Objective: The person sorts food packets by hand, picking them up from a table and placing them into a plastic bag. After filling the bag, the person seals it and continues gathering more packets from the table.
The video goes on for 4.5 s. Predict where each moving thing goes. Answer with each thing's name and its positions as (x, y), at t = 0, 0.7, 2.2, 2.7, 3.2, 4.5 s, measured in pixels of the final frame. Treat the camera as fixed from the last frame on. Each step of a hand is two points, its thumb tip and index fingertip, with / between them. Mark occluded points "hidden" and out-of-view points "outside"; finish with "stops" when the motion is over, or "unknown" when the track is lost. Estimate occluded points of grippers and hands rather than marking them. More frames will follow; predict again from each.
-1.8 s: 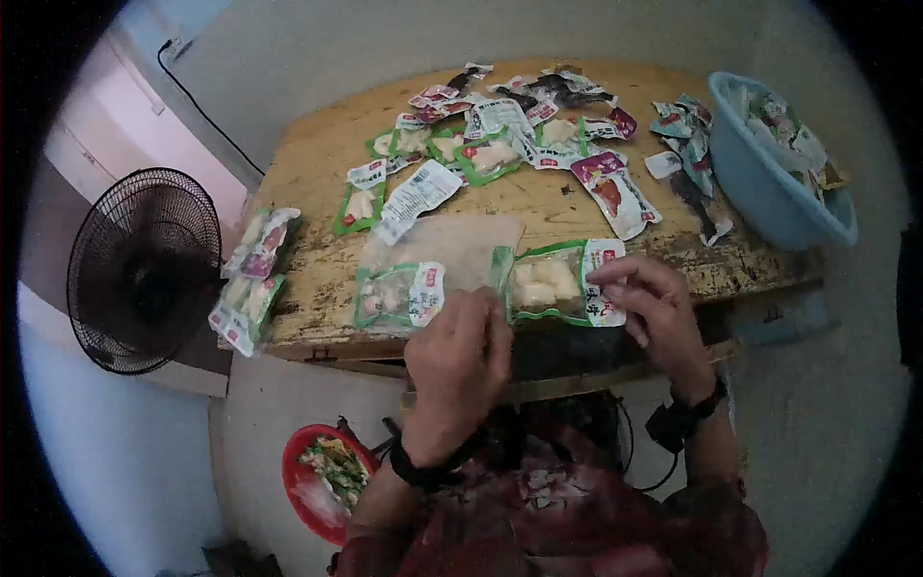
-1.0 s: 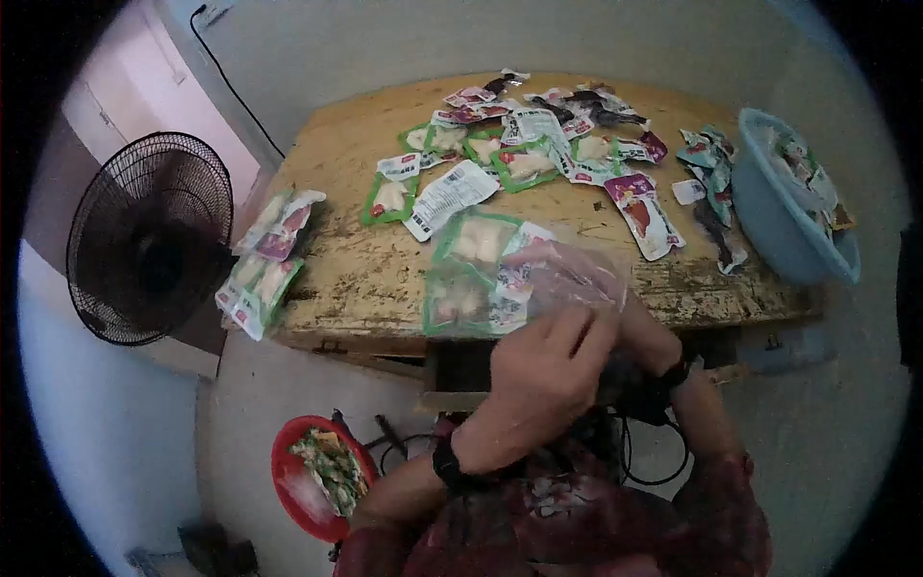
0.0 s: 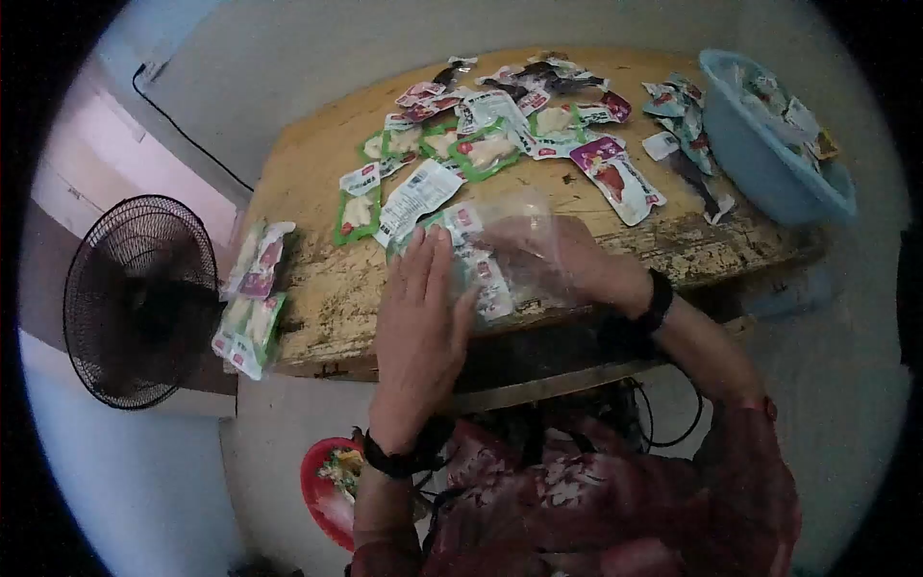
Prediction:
clear zip plastic bag: (483, 257) (515, 253) (450, 267) (443, 279) (433, 281) (430, 261)
green snack packet with darker contents: (483, 288) (483, 292) (444, 305) (443, 309) (405, 325) (452, 311)
green snack packet with pale chunks: (450, 231) (445, 233) (403, 253) (398, 262) (403, 261) hidden
green snack packet with red dot: (490, 149) (490, 149) (494, 137) (598, 209) (556, 251) (419, 245)
left hand: (472, 294)/(452, 235) (507, 307)/(484, 249) (464, 322)/(442, 268) (482, 308)/(442, 269) (523, 276)/(507, 267) (441, 323)/(447, 282)
right hand: (511, 258)/(483, 235) (620, 249)/(604, 238) (508, 133)/(509, 123) (616, 208)/(625, 185) (574, 252)/(575, 231) (469, 241)/(467, 224)

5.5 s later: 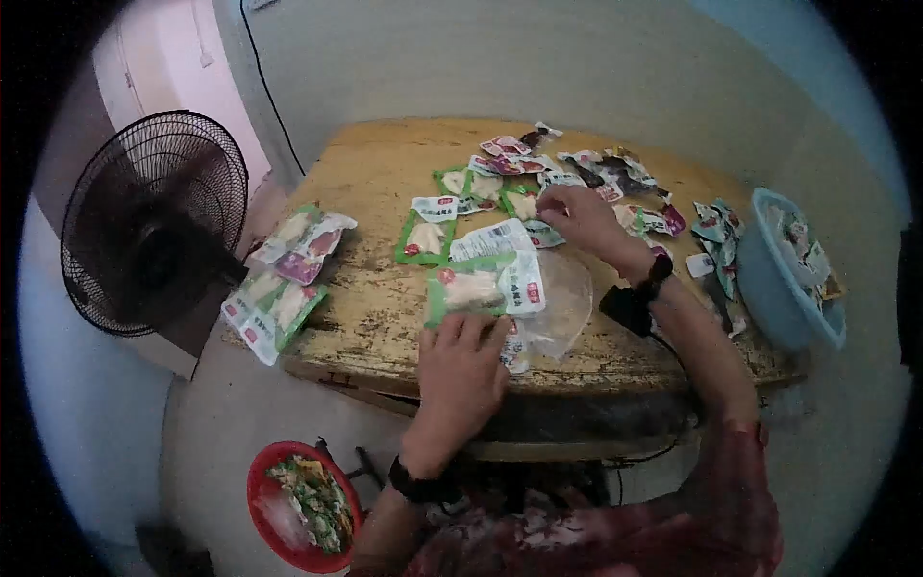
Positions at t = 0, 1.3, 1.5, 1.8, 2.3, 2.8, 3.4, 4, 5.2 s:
clear zip plastic bag: (516, 306) (545, 311) (545, 311) (545, 311) (545, 311) (555, 324) (561, 334) (540, 348) (574, 335)
green snack packet with darker contents: (508, 352) (486, 362) (486, 362) (486, 362) (486, 362) (486, 362) (486, 362) (486, 362) hidden
green snack packet with red dot: (485, 288) (485, 288) (485, 288) (485, 288) (485, 288) (485, 288) (485, 288) (485, 288) (530, 299)
purple and white snack packet: hidden (601, 250) (579, 325) (555, 344) (613, 357) (636, 310) (590, 335) (507, 346) (527, 357)
left hand: (495, 366)/(504, 320) (524, 350)/(499, 299) (527, 335)/(519, 303) (531, 357)/(508, 322) (550, 383)/(523, 339) (578, 358)/(554, 328) (596, 349)/(591, 338) (615, 357)/(614, 329) (540, 336)/(549, 239)
right hand: (544, 215)/(546, 205) (670, 264)/(662, 250) (644, 343)/(645, 332) (641, 355)/(652, 321) (655, 348)/(654, 327) (669, 315)/(669, 303) (621, 333)/(616, 314) (570, 339)/(557, 331) (567, 348)/(565, 324)

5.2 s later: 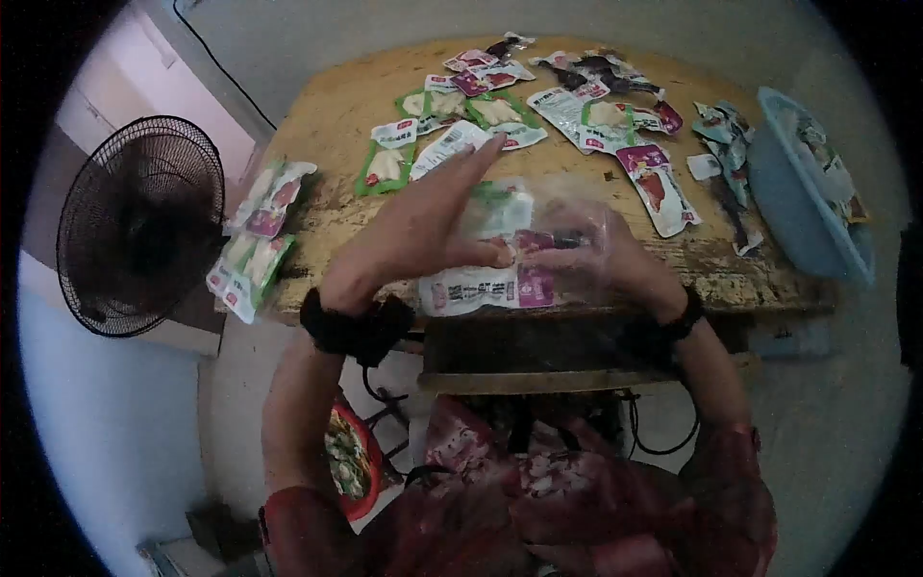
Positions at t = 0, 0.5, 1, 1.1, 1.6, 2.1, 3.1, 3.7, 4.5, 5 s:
clear zip plastic bag: (519, 245) (467, 192) (439, 183) (429, 183) (430, 184) (437, 177) (413, 199) (441, 211) (437, 177) (431, 181)
green snack packet with red dot: (493, 212) (451, 215) (408, 219) (404, 220) (423, 211) (441, 219) (427, 261) (460, 277) (430, 212) (425, 215)
purple and white snack packet: (490, 277) (480, 224) (480, 189) (489, 195) (499, 188) (514, 203) (494, 216) (515, 232) (504, 192) (501, 200)
left hand: (500, 251)/(494, 140) (461, 184)/(454, 160) (427, 203)/(411, 169) (446, 236)/(422, 182) (452, 245)/(449, 228) (449, 247)/(458, 226) (443, 277)/(434, 225) (458, 287)/(454, 229) (453, 254)/(449, 213) (446, 255)/(444, 210)
right hand: (536, 263)/(537, 236) (573, 188)/(573, 171) (500, 224)/(496, 164) (507, 226)/(500, 171) (506, 223)/(498, 163) (511, 231)/(499, 185) (513, 253)/(504, 153) (527, 238)/(498, 178) (523, 210)/(516, 144) (512, 237)/(512, 155)

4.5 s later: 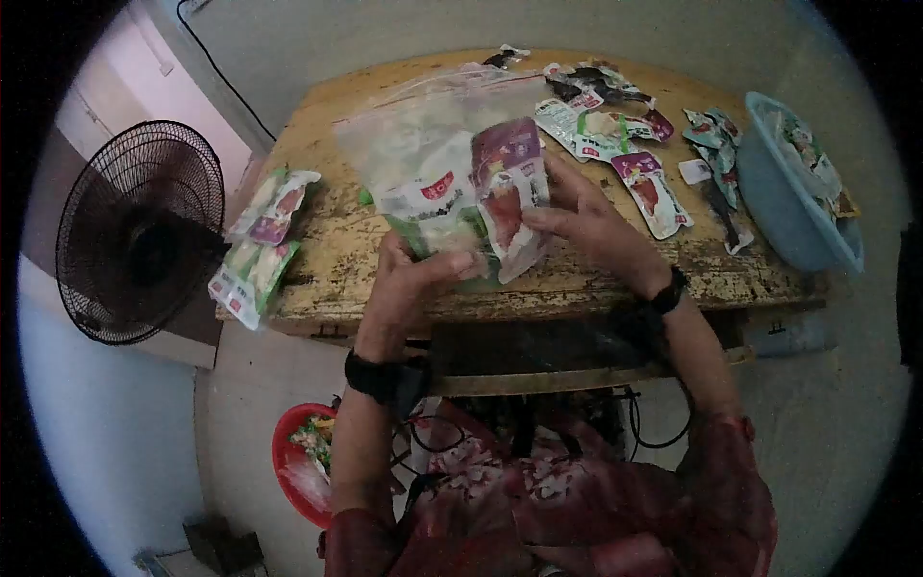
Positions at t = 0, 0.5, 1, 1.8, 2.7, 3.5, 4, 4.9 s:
clear zip plastic bag: (454, 180) (450, 182) (452, 191) (462, 164) (494, 183) (489, 141) (489, 144) (493, 148)
green snack packet with red dot: (440, 216) (436, 219) (439, 236) (438, 208) (456, 182) (471, 192) (472, 202) (471, 205)
purple and white snack packet: (511, 198) (508, 205) (520, 204) (514, 176) (525, 184) (544, 181) (541, 187) (537, 191)
left hand: (464, 256)/(458, 218) (458, 257)/(453, 215) (458, 269)/(448, 220) (476, 226)/(453, 198) (454, 200)/(445, 175) (392, 111)/(395, 106) (399, 116)/(376, 77) (490, 239)/(459, 184)
right hand: (529, 214)/(519, 152) (520, 240)/(516, 163) (523, 251)/(515, 190) (522, 217)/(514, 167) (537, 212)/(531, 157) (576, 57)/(556, 65) (570, 66)/(557, 69) (532, 104)/(521, 60)

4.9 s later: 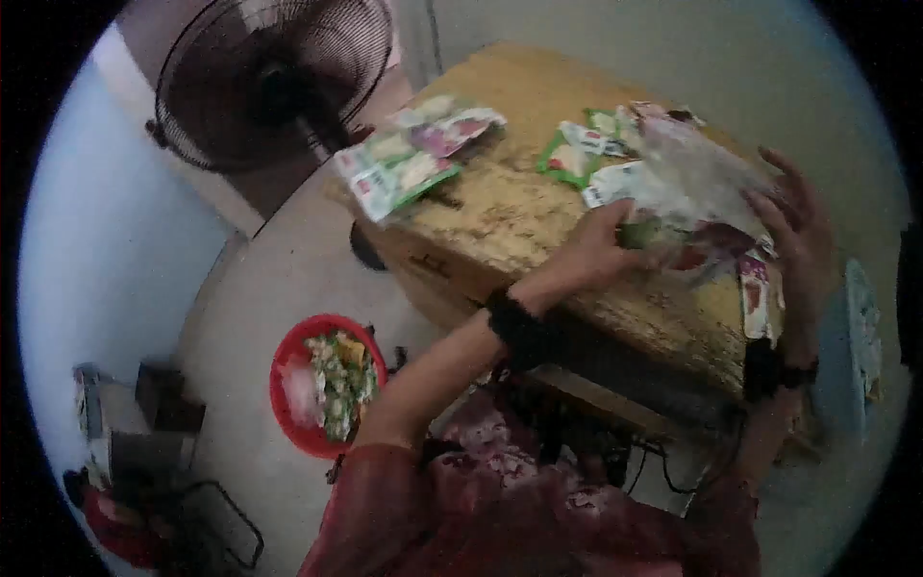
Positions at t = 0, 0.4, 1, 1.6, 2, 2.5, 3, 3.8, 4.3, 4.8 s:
clear zip plastic bag: (692, 199) (647, 196) (706, 211) (699, 234) (683, 227) (686, 226) (691, 237) (695, 245) (686, 236) (692, 249)
green snack packet with red dot: (652, 231) (626, 231) (655, 225) (651, 232) (657, 230) (643, 231) (648, 232) (646, 245) (642, 235) (653, 247)
purple and white snack packet: (707, 251) (680, 234) (708, 252) (701, 261) (698, 256) (690, 261) (696, 265) (692, 269) (690, 272) (694, 287)
left hand: (657, 267)/(646, 208) (598, 253)/(576, 171) (688, 263)/(668, 205) (662, 265)/(660, 210) (687, 280)/(679, 218) (665, 265)/(656, 251) (671, 268)/(659, 266) (653, 267)/(647, 268) (658, 265)/(650, 256) (654, 273)/(653, 261)
right hand: (755, 194)/(755, 155) (774, 210)/(763, 180) (782, 219)/(772, 199) (719, 221)/(716, 204) (695, 200)/(698, 190) (724, 222)/(730, 206) (726, 238)/(733, 222) (727, 233)/(739, 222) (739, 253)/(739, 247) (736, 261)/(738, 255)

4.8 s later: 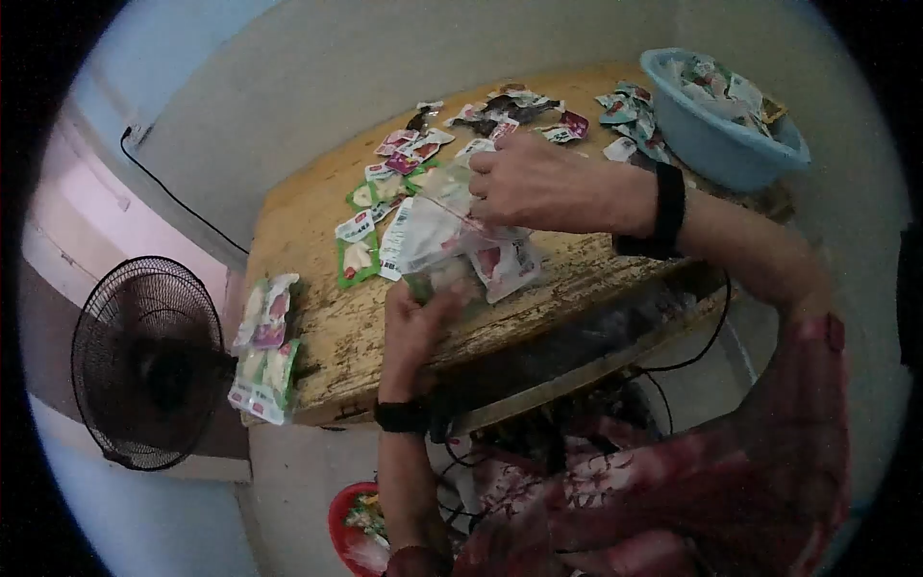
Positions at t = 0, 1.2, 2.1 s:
clear zip plastic bag: (464, 242) (449, 229) (458, 205)
purple and white snack packet: (502, 260) (492, 233) (511, 234)
left hand: (458, 289)/(454, 278) (450, 281)/(446, 260) (344, 189)/(357, 176)
right hand: (504, 210)/(500, 205) (501, 280)/(480, 229) (512, 123)/(496, 127)

